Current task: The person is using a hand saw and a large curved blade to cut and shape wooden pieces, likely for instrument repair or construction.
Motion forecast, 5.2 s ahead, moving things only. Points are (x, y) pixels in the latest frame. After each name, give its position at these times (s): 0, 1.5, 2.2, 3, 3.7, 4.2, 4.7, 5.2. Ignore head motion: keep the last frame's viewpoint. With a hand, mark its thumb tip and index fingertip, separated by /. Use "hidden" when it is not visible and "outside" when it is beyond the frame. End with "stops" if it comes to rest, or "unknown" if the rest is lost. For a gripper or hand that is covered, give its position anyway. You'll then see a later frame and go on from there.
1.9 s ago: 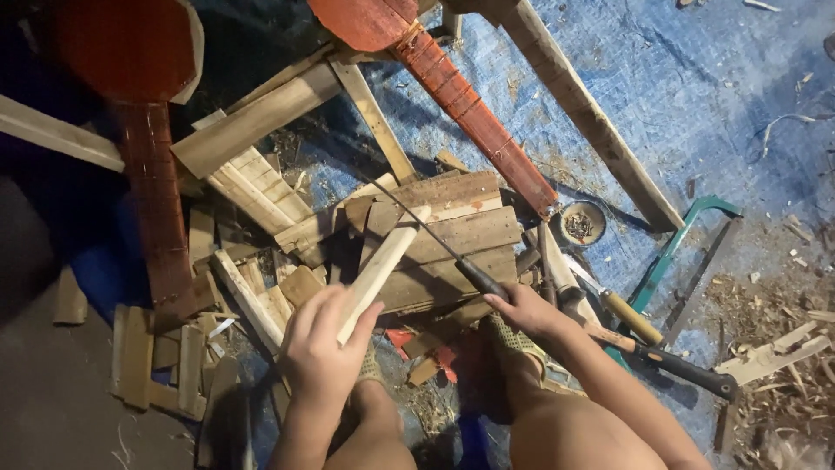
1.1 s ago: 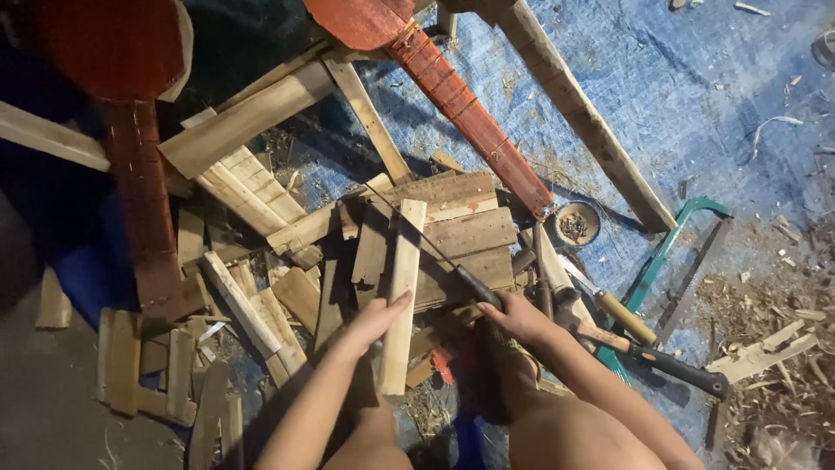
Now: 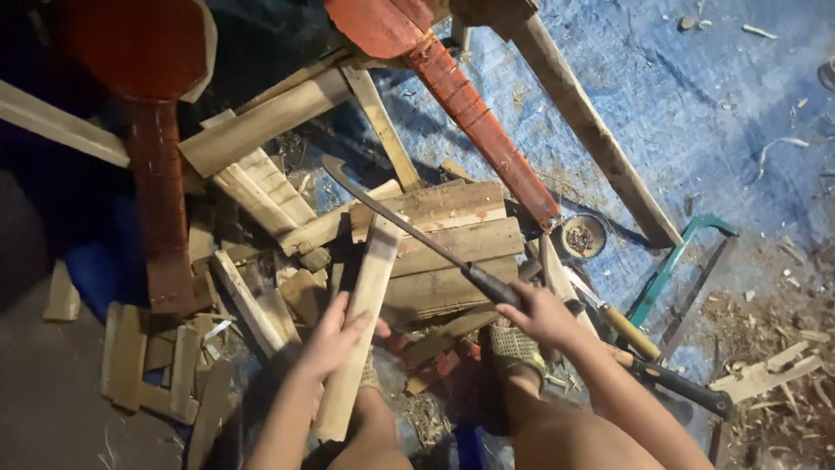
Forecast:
large curved billhook with dark handle: (470, 270) (461, 319) (454, 314) (444, 302) (437, 304) stops
pale wooden slat: (360, 324) (360, 346) (351, 349) (347, 352) (347, 351) (348, 343) (344, 347) (342, 350)
left hand: (368, 313)/(367, 299) (398, 316)/(382, 293) (394, 296)/(378, 303) (375, 288)/(368, 304) (370, 279)/(368, 295) (377, 271)/(370, 290) (372, 277)/(368, 297) (370, 278)/(371, 305)
right hand: (500, 310)/(506, 289) (484, 344)/(493, 320) (477, 342)/(485, 316) (470, 334)/(482, 312) (460, 334)/(472, 317) (459, 334)/(470, 328) (460, 332)/(472, 319) (458, 332)/(470, 319)

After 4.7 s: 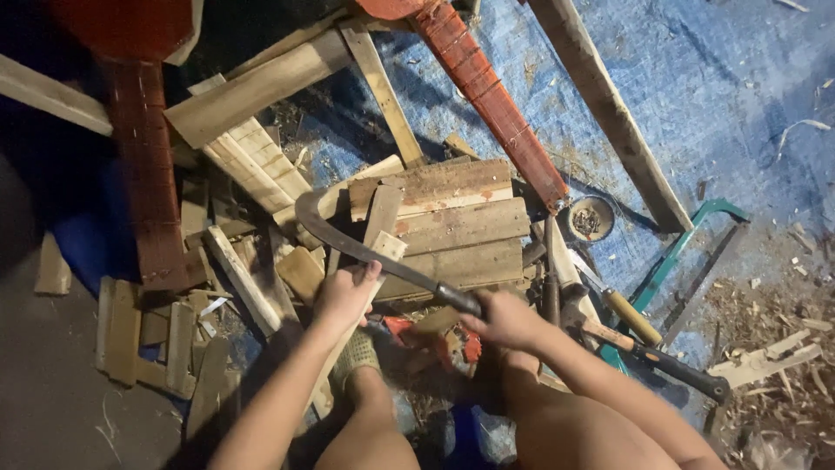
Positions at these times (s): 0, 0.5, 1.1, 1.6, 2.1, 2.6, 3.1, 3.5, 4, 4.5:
large curved billhook with dark handle: (440, 290) (439, 289) (439, 285) (436, 275) (442, 288) (466, 270) (462, 279) (454, 290) (454, 285) (447, 273)
pale wooden slat: (346, 333) (343, 336) (343, 338) (348, 339) (350, 331) (358, 329) (368, 330) (371, 331) (363, 333) (361, 328)
left hand: (376, 263)/(371, 283) (373, 264)/(373, 291) (369, 257)/(375, 291) (369, 255)/(377, 292) (380, 258)/(382, 280) (400, 293)/(383, 275) (412, 275)/(399, 282) (391, 289)/(391, 288) (399, 277)/(381, 274) (397, 262)/(382, 262)
right hand: (463, 320)/(475, 308) (462, 320)/(474, 308) (459, 315)/(478, 306) (469, 308)/(480, 291) (463, 317)/(471, 303) (478, 301)/(489, 300) (477, 310)/(489, 301) (475, 318)/(487, 299) (474, 312)/(485, 296) (469, 304)/(486, 288)

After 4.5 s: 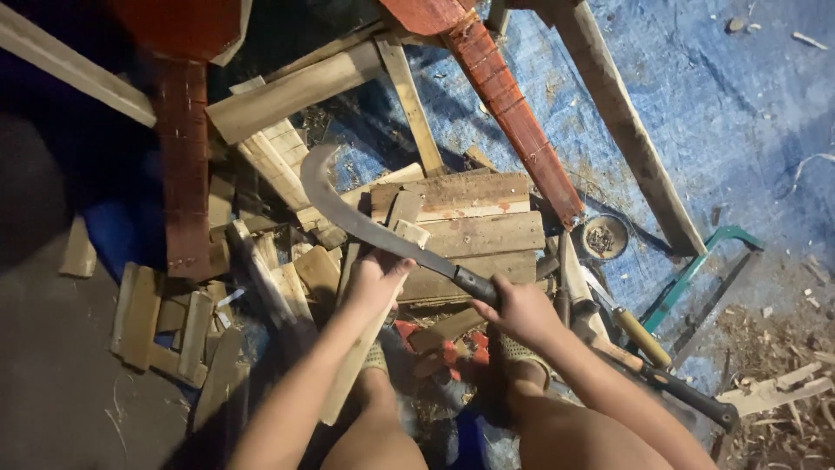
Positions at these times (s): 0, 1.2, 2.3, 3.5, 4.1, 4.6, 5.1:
large curved billhook with dark handle: (458, 275) (489, 240) (519, 245) (512, 222) (517, 228) (498, 201) (512, 251)
pale wooden slat: (372, 325) (378, 322) (374, 361) (388, 341) (371, 346) (391, 318) (390, 340)
left hand: (411, 261)/(395, 261) (404, 194)/(396, 222) (432, 242)/(395, 253) (411, 206)/(405, 226) (438, 245)/(389, 230) (401, 182)/(399, 216) (393, 248)/(406, 254)
right hand: (478, 307)/(496, 293) (518, 301)/(557, 284) (548, 300)/(597, 274) (544, 281)/(597, 263) (551, 289)/(589, 254) (534, 263)/(584, 241) (542, 310)/(565, 281)

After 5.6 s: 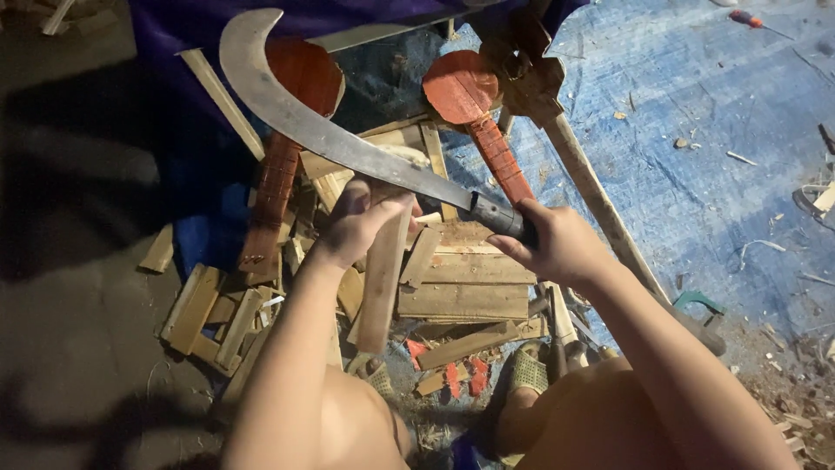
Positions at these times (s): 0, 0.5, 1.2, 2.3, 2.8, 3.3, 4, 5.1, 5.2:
large curved billhook with dark handle: (475, 205) (477, 200) (497, 179) (507, 160) (503, 165) (498, 173) (507, 170) (505, 179) (509, 179)
pale wooden slat: (386, 258) (375, 271) (384, 247) (428, 261) (425, 266) (412, 247) (431, 273) (416, 275) (420, 276)
left hand: (411, 198)/(409, 207) (420, 178)/(403, 199) (395, 163)/(394, 185) (477, 211)/(459, 232) (447, 198)/(443, 213) (406, 171)/(409, 186) (466, 203)/(458, 219) (467, 213)/(454, 234) (472, 215)/(459, 233)
right hand: (495, 240)/(514, 220) (499, 237)/(524, 210) (501, 219)/(527, 219) (487, 222)/(506, 205) (484, 224)/(499, 205) (492, 229)/(512, 207) (491, 223)/(508, 201) (485, 230)/(505, 209) (490, 226)/(508, 205)

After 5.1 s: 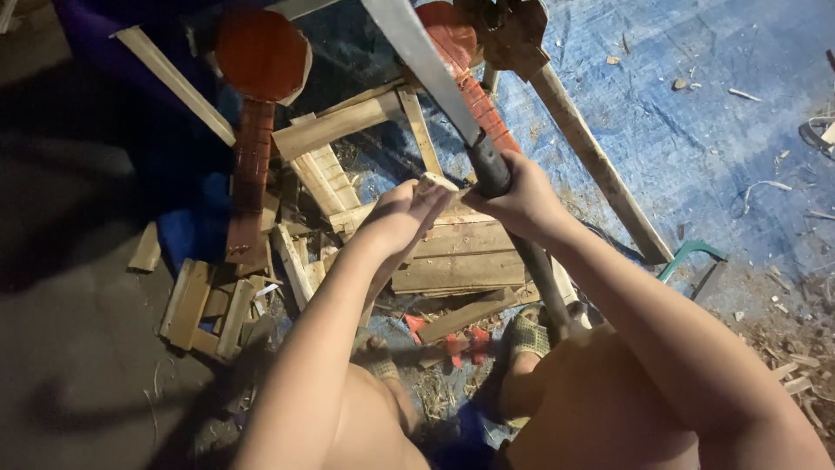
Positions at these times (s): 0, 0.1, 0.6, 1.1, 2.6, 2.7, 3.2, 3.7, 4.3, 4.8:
large curved billhook with dark handle: (480, 146) (485, 146) (467, 153) (480, 152) (429, 186) (426, 187) (435, 191) (455, 194) (460, 214) (397, 139)
pale wooden slat: (395, 256) (399, 257) (409, 246) (400, 256) (358, 309) (354, 305) (358, 295) (367, 303) (370, 300) (375, 305)
left hand: (442, 187)/(432, 209) (447, 189)/(436, 209) (437, 209)/(431, 214) (427, 207)/(419, 208) (406, 253)/(396, 237) (411, 251)/(392, 239) (400, 229)/(389, 242) (392, 228)/(390, 242) (399, 246)/(392, 261) (406, 251)/(401, 269)
right hand: (463, 203)/(484, 178) (468, 198)/(486, 174) (480, 205)/(494, 177) (485, 204)/(497, 177) (475, 271)/(483, 252) (476, 273)/(482, 257) (470, 269)/(483, 262) (487, 268)/(493, 276) (481, 267)/(504, 263) (432, 254)/(430, 224)

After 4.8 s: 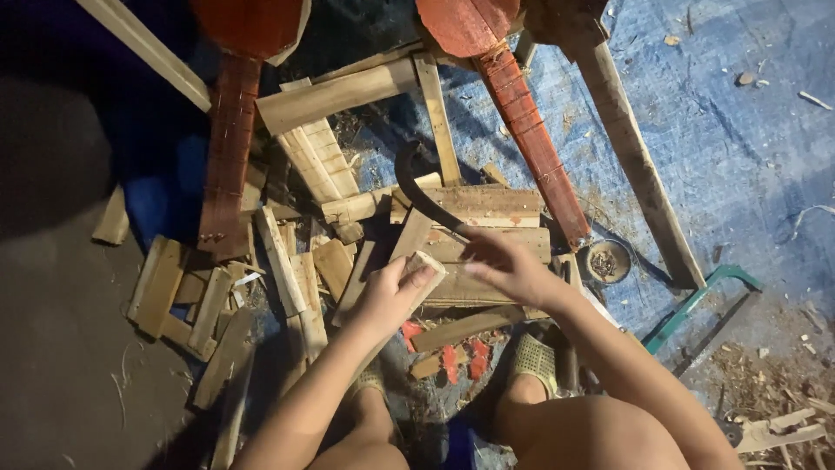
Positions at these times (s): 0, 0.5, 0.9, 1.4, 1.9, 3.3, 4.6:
large curved billhook with dark handle: (450, 222) (450, 222) (450, 222) (499, 249) (506, 245) (481, 295) (495, 277)
pale wooden slat: (389, 326) (387, 326) (369, 332) (363, 272) (389, 251) (404, 272) (419, 272)
left hand: (430, 265)/(421, 280) (436, 271)/(425, 287) (393, 250)/(392, 271) (266, 268)/(329, 255) (313, 247)/(327, 249) (393, 304)/(371, 288) (408, 316)/(400, 319)
right hand: (461, 270)/(460, 228) (456, 279)/(455, 279) (495, 273)/(492, 270) (512, 290)/(520, 268) (522, 284)/(534, 266) (502, 341)/(506, 323) (509, 317)/(516, 310)

